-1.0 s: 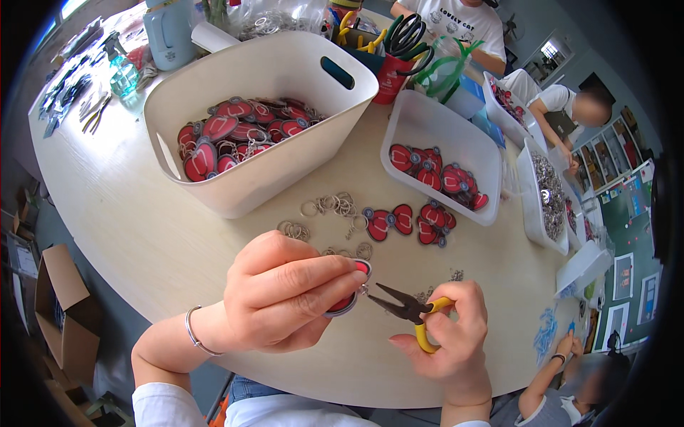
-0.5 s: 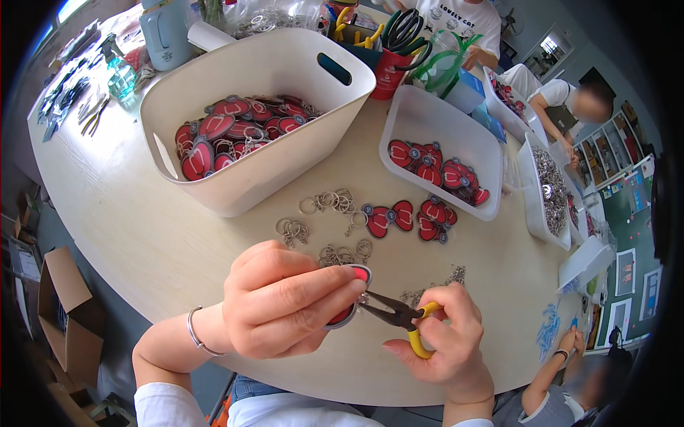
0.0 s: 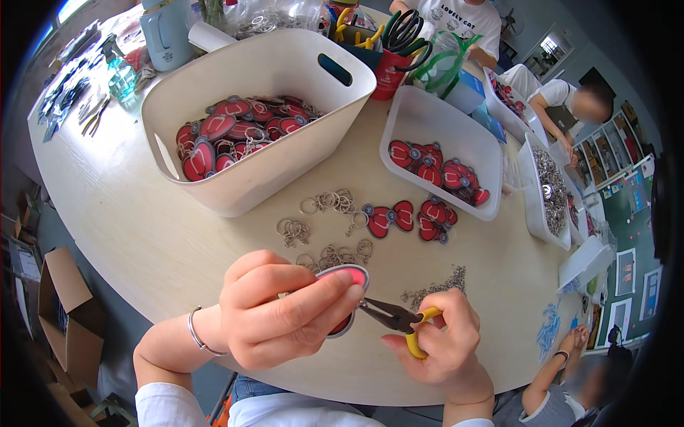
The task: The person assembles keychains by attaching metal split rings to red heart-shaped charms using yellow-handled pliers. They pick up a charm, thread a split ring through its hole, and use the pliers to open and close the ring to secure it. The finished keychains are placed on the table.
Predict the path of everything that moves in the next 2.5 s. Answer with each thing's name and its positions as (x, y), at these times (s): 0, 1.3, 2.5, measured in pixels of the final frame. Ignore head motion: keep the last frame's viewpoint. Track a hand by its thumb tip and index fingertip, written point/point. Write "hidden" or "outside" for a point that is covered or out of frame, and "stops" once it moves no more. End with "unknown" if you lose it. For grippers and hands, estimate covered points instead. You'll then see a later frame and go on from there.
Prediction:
yellow-handled pliers: (404, 319) (406, 322) (437, 227)
red bow charm: (432, 223) (432, 223) (411, 234)
left hand: (323, 300)/(352, 291) (321, 299)/(353, 297) (382, 242)/(389, 216)
right hand: (382, 336)/(411, 333) (391, 335)/(430, 336) (418, 238)/(433, 239)

